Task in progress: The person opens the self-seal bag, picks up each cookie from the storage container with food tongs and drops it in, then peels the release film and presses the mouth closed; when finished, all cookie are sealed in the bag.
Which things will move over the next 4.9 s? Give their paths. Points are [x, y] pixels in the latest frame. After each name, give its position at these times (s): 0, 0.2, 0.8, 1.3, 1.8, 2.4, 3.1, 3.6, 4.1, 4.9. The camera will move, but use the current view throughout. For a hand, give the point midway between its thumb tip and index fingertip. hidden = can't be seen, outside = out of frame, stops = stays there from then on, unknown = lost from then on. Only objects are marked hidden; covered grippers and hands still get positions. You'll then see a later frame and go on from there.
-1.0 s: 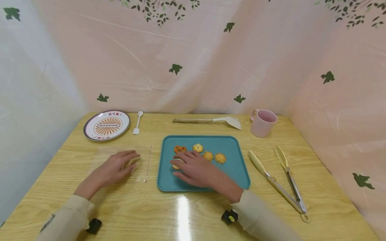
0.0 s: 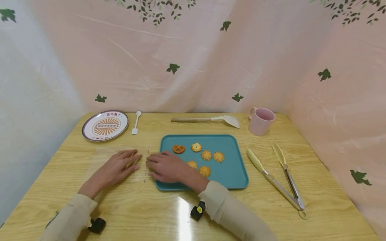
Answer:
left hand: [141, 161] [141, 161] [141, 161] [141, 160] [140, 160] [140, 162] [134, 156] stops
right hand: [148, 169] [147, 169] [146, 169] [147, 168] [147, 169] [147, 169] [147, 169] [148, 169] [155, 164] [207, 154]

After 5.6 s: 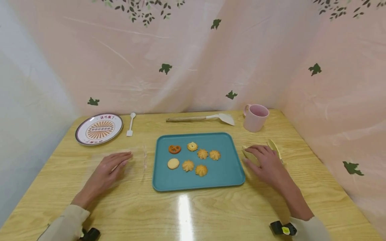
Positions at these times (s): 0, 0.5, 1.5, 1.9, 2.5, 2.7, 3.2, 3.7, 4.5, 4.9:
metal tongs with yellow tips: [276, 167] [276, 167] [275, 172] [275, 172] [276, 167] [276, 165] [267, 165] [253, 163] [244, 165] [243, 164]
right hand: [245, 155] [270, 161] [277, 173] [276, 173] [274, 174] [273, 172] [267, 168] [255, 167] [245, 168] [245, 167]

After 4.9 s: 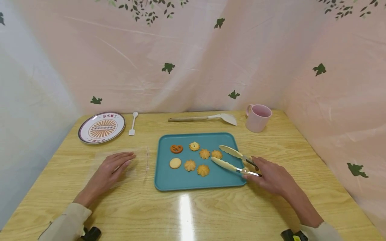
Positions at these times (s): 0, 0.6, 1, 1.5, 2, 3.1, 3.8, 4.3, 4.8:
metal tongs with yellow tips: [245, 165] [245, 165] [245, 165] [245, 164] [245, 164] [245, 164] [234, 163] [219, 162] [202, 161]
golden flower-shaped cookie: [217, 155] [217, 155] [217, 155] [217, 154] [216, 154] [215, 153] [203, 154] [187, 156] [171, 158]
right hand: [247, 167] [247, 168] [247, 168] [248, 168] [248, 167] [248, 166] [236, 165] [220, 164] [205, 164]

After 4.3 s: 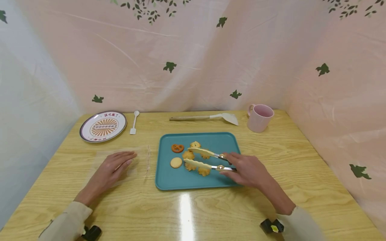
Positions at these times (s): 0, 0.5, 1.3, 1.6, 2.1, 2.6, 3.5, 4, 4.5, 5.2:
metal tongs with yellow tips: [220, 162] [204, 161] [183, 161] [177, 162] [171, 163] [167, 162] [157, 162] [155, 163] [156, 163] [175, 160]
golden flower-shaped cookie: [188, 156] [172, 158] [153, 160] [148, 162] [142, 162] [138, 163] hidden hidden hidden [128, 170]
right hand: [222, 164] [206, 163] [186, 164] [180, 164] [174, 164] [169, 163] [160, 164] [158, 165] [159, 165] [179, 162]

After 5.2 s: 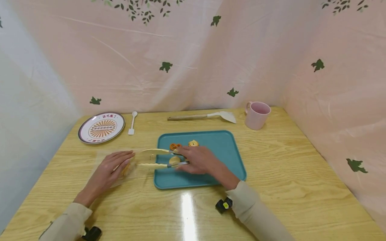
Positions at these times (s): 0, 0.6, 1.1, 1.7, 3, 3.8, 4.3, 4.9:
metal tongs with yellow tips: [173, 159] [200, 155] [220, 154] [233, 156] [233, 157] [233, 156] [232, 156] [229, 156]
right hand: [176, 161] [201, 157] [221, 157] [235, 159] [235, 160] [235, 160] [235, 159] [230, 160]

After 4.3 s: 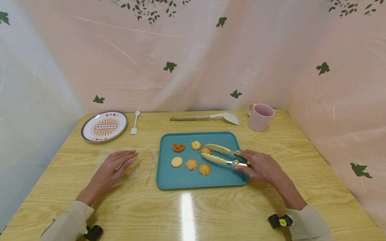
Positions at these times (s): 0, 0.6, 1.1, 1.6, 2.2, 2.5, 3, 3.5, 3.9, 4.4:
metal tongs with yellow tips: [235, 158] [231, 157] [222, 157] [209, 157] [198, 158] [193, 159] [185, 161] [181, 160] [177, 161] [170, 161]
golden flower-shaped cookie: [206, 151] [200, 151] [190, 152] [178, 154] [166, 157] [161, 157] [155, 160] [151, 160] [146, 162] [141, 163]
right hand: [238, 161] [233, 161] [223, 162] [211, 161] [200, 162] [195, 162] [188, 163] [183, 162] [179, 162] [172, 163]

